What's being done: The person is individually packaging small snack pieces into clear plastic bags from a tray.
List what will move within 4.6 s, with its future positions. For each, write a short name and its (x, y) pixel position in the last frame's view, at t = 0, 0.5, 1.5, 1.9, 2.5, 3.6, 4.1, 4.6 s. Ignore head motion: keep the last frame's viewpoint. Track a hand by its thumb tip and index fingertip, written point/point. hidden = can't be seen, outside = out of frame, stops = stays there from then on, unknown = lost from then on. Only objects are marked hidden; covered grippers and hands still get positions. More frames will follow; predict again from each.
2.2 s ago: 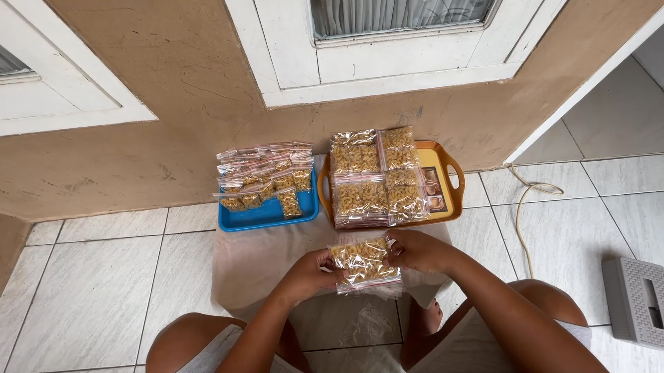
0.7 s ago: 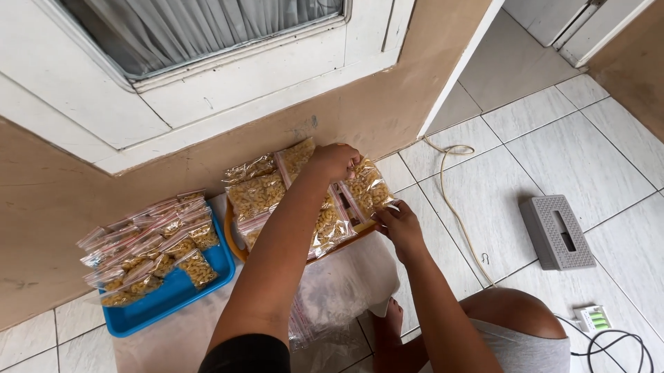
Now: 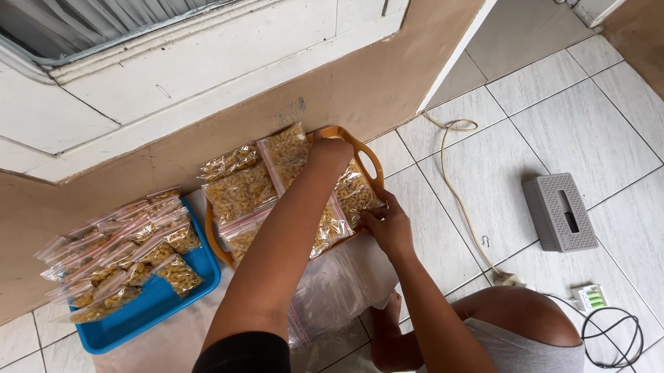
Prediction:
large clear zip bag: hidden hidden hidden hidden (299, 316) (257, 331) (229, 335) (231, 357)
left hand: (335, 161)/(344, 165) (339, 162)/(341, 166) (317, 188)/(317, 176) (225, 329)/(228, 309) outside/(235, 352) outside/(244, 342) (211, 357)/(215, 344) outside/(214, 367)
right hand: (363, 215)/(378, 191) (368, 216)/(373, 202) (373, 213)/(379, 195) (330, 277)/(325, 258) (302, 340)/(306, 311) (253, 351)/(250, 336) (235, 364)/(228, 351) outside/(229, 370)

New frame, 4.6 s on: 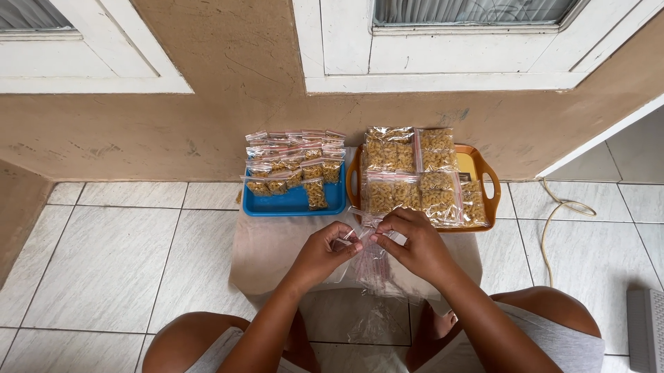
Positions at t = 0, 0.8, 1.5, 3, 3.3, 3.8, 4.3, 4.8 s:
large clear zip bag: (365, 240) (363, 225) (354, 231) (358, 245) (361, 247) (356, 245) (349, 250) (330, 247)
left hand: (358, 247)/(357, 237) (339, 241)/(338, 226) (335, 231)/(339, 226) (333, 233)/(359, 219) (328, 230)/(358, 226) (325, 229)/(355, 223) (318, 234)/(348, 223) (303, 237)/(327, 224)
right hand: (374, 238)/(378, 236) (392, 223)/(384, 223) (388, 225)/(375, 208) (382, 245)/(369, 239) (379, 250)/(363, 242) (379, 248)/(362, 238) (380, 251)/(360, 240) (375, 231)/(357, 222)

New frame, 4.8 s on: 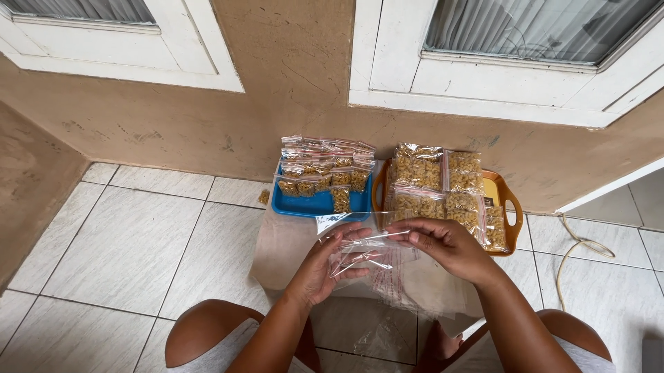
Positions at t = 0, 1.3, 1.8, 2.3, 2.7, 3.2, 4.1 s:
large clear zip bag: (361, 247) (275, 195) (295, 196) (321, 206) (345, 219) (354, 231) (355, 231)
small yellow snack packet: (340, 200) (342, 196) (361, 200) (406, 204) (427, 192) (426, 193) (419, 199)
left hand: (340, 232)/(361, 224) (245, 200)/(264, 183) (257, 203)/(276, 187) (289, 209)/(307, 196) (320, 219)/(339, 207) (335, 227)/(353, 214) (336, 229)/(352, 210)
right hand: (411, 234)/(393, 224) (331, 197)/(347, 190) (353, 190)/(364, 201) (401, 195)/(409, 209) (438, 187)/(438, 179) (442, 189)/(443, 184) (434, 198)/(433, 194)

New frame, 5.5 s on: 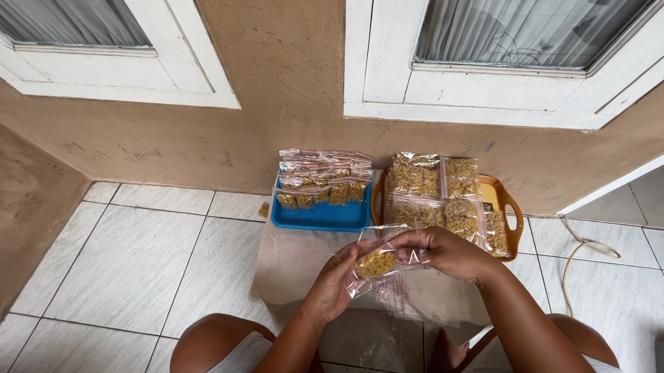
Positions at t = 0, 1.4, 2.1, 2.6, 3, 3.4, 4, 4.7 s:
left hand: (356, 251)/(369, 243) (369, 258)/(369, 248) (371, 259)/(373, 249) (358, 250)/(370, 246) (358, 250)/(368, 237) (357, 251)/(369, 245) (365, 257)/(368, 244) (369, 261)/(368, 240)
right hand: (419, 258)/(386, 247) (413, 266)/(391, 255) (409, 270)/(387, 260) (408, 264)/(389, 257) (413, 264)/(419, 269) (415, 263)/(390, 255) (411, 268)/(388, 260) (419, 265)/(391, 262)

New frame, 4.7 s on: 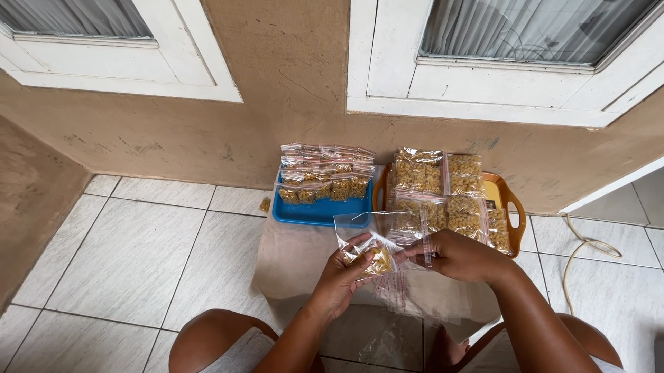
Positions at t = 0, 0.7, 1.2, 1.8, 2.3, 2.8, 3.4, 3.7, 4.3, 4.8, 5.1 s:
large clear zip bag: (382, 242) (379, 239) (308, 186) (221, 178) (209, 175) (215, 176) (221, 177) (228, 177) (248, 178) (301, 188) (329, 196)
small yellow snack packet: (376, 260) (371, 259) (311, 214) (240, 202) (226, 205) (231, 205) (236, 207) (240, 205) (255, 211) (304, 218) (325, 228)
small yellow snack packet: (323, 190) (323, 190) (323, 190) (323, 190) (310, 191) (316, 197) (325, 196) (333, 190) (342, 192) (383, 195) (410, 207)
left hand: (371, 257)/(370, 236) (367, 254)/(368, 237) (291, 202)/(299, 195) (211, 201)/(226, 187) (190, 206)/(211, 191) (196, 207)/(215, 191) (202, 206)/(220, 191) (207, 205)/(226, 190) (219, 203)/(244, 192) (269, 204)/(295, 197) (297, 215)/(313, 203)
right hand: (421, 262)/(394, 259) (420, 256)/(405, 262) (418, 205)/(401, 195) (317, 209)/(325, 191) (304, 197)/(311, 191) (304, 207)/(313, 190) (319, 200)/(323, 189) (321, 203)/(331, 198) (329, 189)/(339, 197) (378, 187)/(386, 200) (410, 201)/(421, 213)

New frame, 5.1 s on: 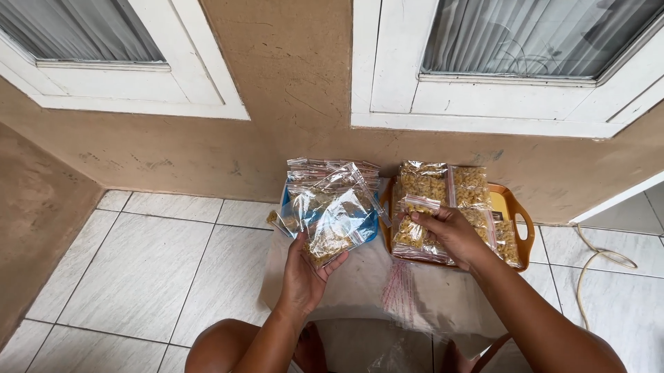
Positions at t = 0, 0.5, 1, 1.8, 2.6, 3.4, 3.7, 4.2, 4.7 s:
large clear zip bag: (332, 212) (344, 220) (358, 232) (370, 246) (378, 248) (389, 256) (388, 257) (385, 255) (377, 252)
small yellow snack packet: (329, 245) (340, 250) (353, 258) (361, 268) (366, 268) (373, 275) stops
small yellow snack packet: (414, 221) (423, 218) (428, 210) (397, 235) (391, 239) (377, 258) (373, 261) (366, 260) (363, 255)
left hand: (301, 232)/(317, 219) (312, 236)/(329, 228) (327, 242)/(350, 233) (342, 249)/(360, 239) (347, 252)/(365, 240) (358, 259)/(369, 247) (367, 266)/(372, 253) stops
right hand: (414, 216)/(425, 227) (426, 212)/(420, 210) (436, 206)/(436, 195) (413, 234)/(412, 226) (414, 237)/(408, 235) (406, 262)/(384, 241) (400, 262)/(381, 240) (401, 268)/(379, 240) (404, 259)/(389, 232)

